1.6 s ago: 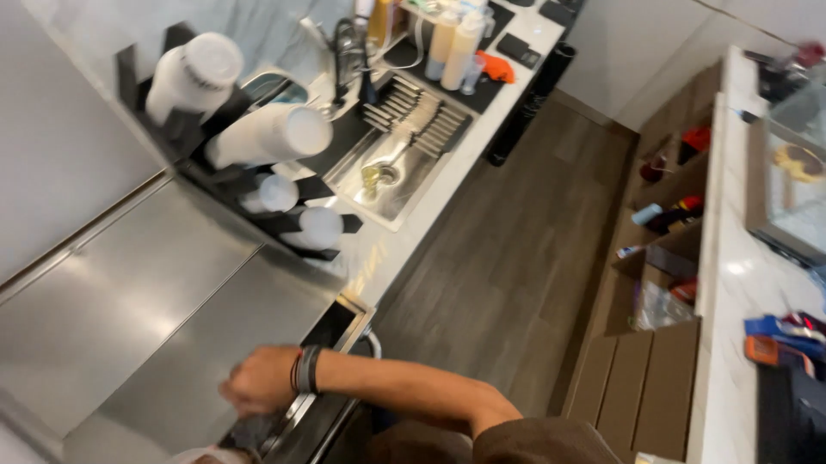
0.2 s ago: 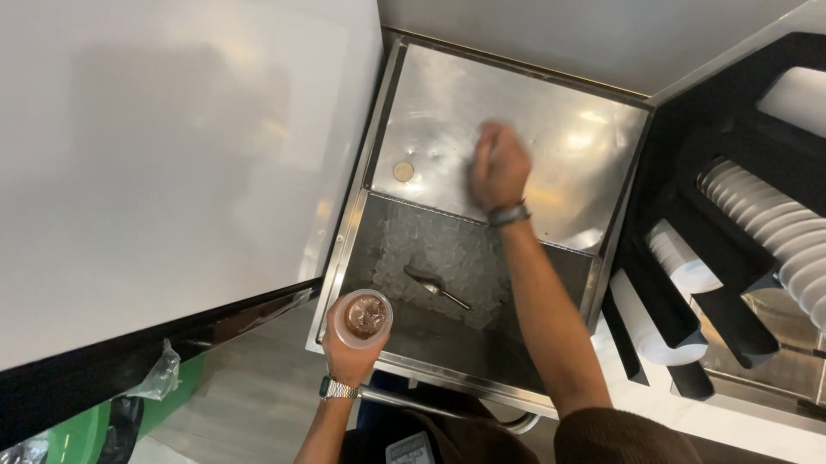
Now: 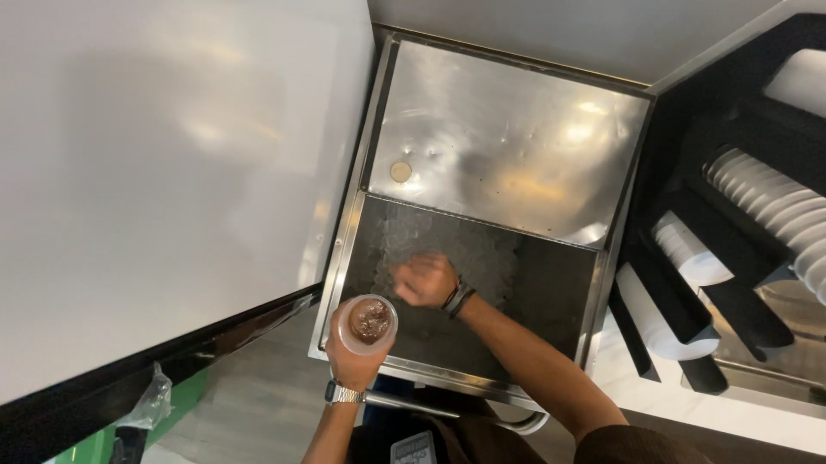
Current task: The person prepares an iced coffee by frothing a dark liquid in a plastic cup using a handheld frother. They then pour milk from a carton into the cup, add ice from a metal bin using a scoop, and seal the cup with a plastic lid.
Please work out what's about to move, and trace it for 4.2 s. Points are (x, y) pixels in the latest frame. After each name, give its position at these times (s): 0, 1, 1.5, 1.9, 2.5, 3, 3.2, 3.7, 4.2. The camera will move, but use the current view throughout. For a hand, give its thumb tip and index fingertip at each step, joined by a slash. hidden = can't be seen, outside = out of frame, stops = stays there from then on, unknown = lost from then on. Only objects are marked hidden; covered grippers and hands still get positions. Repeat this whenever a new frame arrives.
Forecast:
clear plastic cup of coffee: (366, 325) (376, 335) (373, 337) (374, 339) (364, 319) (417, 288) (439, 296) (444, 281) (446, 279)
metal ice scoop: (432, 280) (434, 264) (424, 280) (394, 286) (428, 274) (496, 324) (497, 318) (499, 309) (517, 315)
left hand: (392, 319)/(360, 298) (401, 328)/(357, 309) (402, 328)/(356, 311) (403, 335)/(357, 308) (393, 321)/(364, 295) (423, 299)/(410, 264) (444, 302)/(438, 270) (446, 290)/(441, 258) (458, 291)/(444, 256)
right hand: (404, 269)/(403, 267) (450, 269)/(451, 261) (430, 293)/(432, 293) (422, 285)/(424, 280) (464, 267)/(472, 283) (550, 325)/(555, 344) (550, 322)/(555, 336) (551, 307)/(559, 324) (571, 310)/(580, 333)

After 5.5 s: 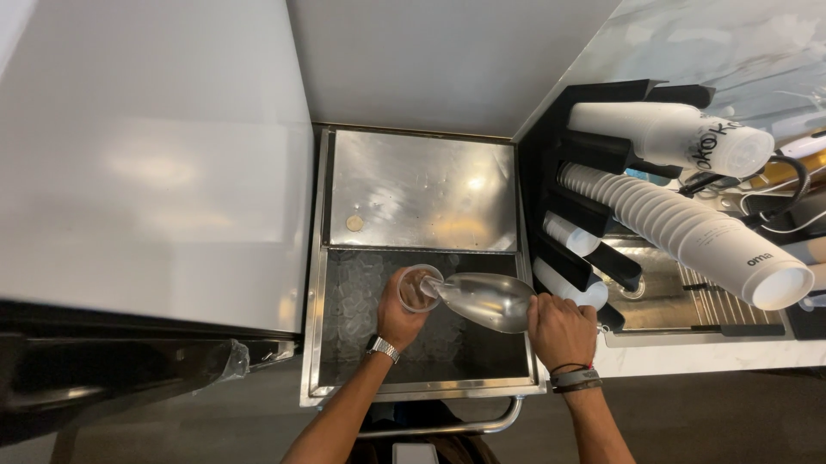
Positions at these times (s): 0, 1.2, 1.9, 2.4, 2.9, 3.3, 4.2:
clear plastic cup of coffee: (418, 289) (409, 290) (360, 319) (336, 382) outside (386, 459) (518, 357)
hinged steel ice bin lid: (422, 191) (422, 191) (422, 191) (429, 183) (445, 313) (428, 325) (450, 341)
metal ice scoop: (489, 302) (492, 299) (382, 339) (382, 339) (382, 339) hidden hidden
translucent plastic cup lid: hidden hidden hidden hidden hidden (614, 325) (605, 302)
left hand: (429, 300)/(411, 272) (426, 302)/(402, 269) (384, 331)/(340, 295) unknown
right hand: (534, 299)/(541, 316) (528, 300)/(538, 314) (428, 168)/(429, 163) (419, 124)/(425, 118) (434, 326)/(441, 314) (423, 373)/(425, 373) (551, 297)/(596, 277)

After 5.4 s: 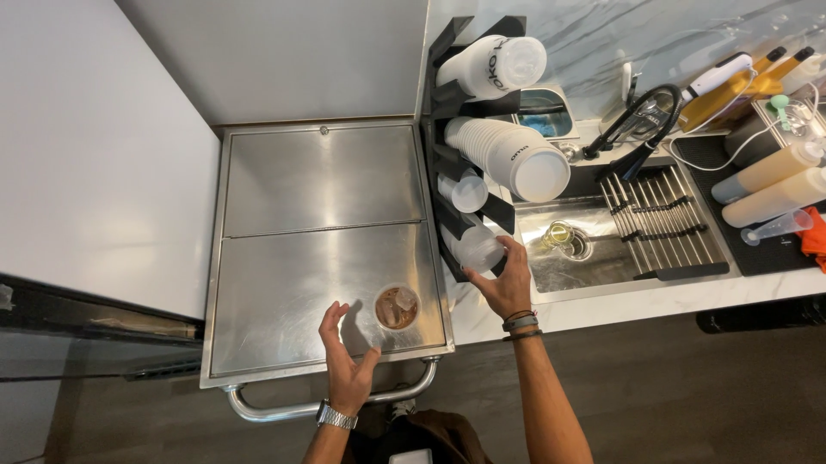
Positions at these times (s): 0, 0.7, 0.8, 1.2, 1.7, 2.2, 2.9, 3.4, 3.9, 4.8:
translucent plastic cup lid: (481, 249) (473, 257) (473, 262) (487, 264) (488, 270) (510, 270) (425, 303) (380, 313) (384, 306) (386, 305)
left hand: (375, 350)/(338, 305) (427, 302)/(430, 294) (443, 284)/(445, 273) (463, 270)/(466, 270) (471, 271)/(473, 275) (454, 247)/(458, 249) (367, 270)/(372, 268) (372, 303)/(380, 298) stops
right hand: (467, 271)/(499, 239) (463, 284)/(494, 244) (460, 290)/(489, 248) (469, 291)/(497, 249) (472, 303)/(489, 259) (486, 286)/(520, 244) (412, 321)/(427, 271) (384, 321)/(391, 280) (374, 317)/(394, 275) (373, 318)/(395, 278)

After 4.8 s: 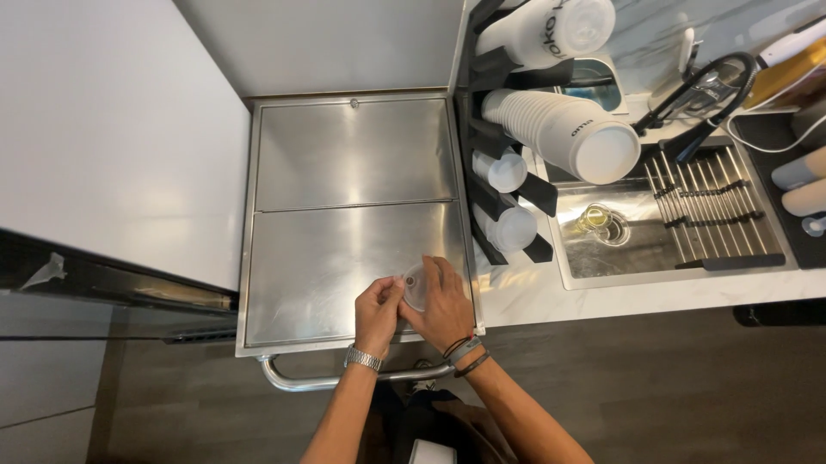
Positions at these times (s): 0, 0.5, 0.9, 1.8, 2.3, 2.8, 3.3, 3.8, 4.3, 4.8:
left hand: (402, 282)/(405, 280) (402, 279)/(404, 279) (403, 281)/(403, 278) (430, 310)/(417, 282) (434, 304)/(413, 281) (429, 309)/(415, 291) (430, 309)/(418, 290) (432, 305)/(415, 284) stops
right hand: (401, 298)/(424, 258) (395, 296)/(420, 260) (392, 300)/(421, 259) (391, 303)/(407, 264) (390, 302)/(407, 266) (398, 316)/(391, 273) (398, 318)/(393, 280) (391, 307)/(398, 276) (395, 318)/(401, 270) (393, 313)/(407, 266)

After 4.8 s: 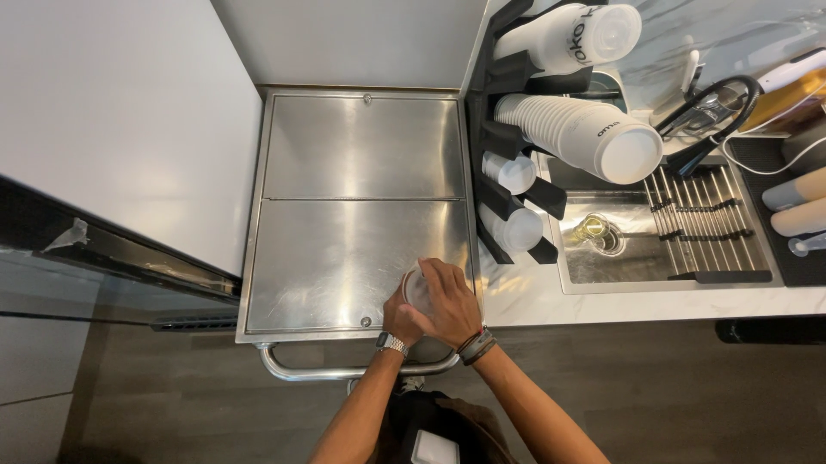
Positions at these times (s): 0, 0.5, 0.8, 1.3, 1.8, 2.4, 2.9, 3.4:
clear plastic cup of coffee: (417, 293) (418, 288) (421, 276) (421, 276) (421, 276) (421, 276) (441, 340) outside
translucent plastic cup lid: (419, 289) (421, 287) (422, 289) (422, 287) (416, 279) (416, 271) (429, 328) outside
left hand: (436, 300)/(421, 279) (436, 296)/(422, 281) (405, 300)/(414, 277) (412, 272)/(419, 274) (414, 255)/(417, 257) (413, 258)/(411, 258) (449, 297)/(461, 313) outside
right hand: (402, 306)/(420, 260) (404, 299)/(428, 254) (403, 300)/(432, 249) (401, 304)/(429, 248) (396, 295)/(428, 237) (401, 293)/(424, 230) (423, 341)/(429, 286) outside

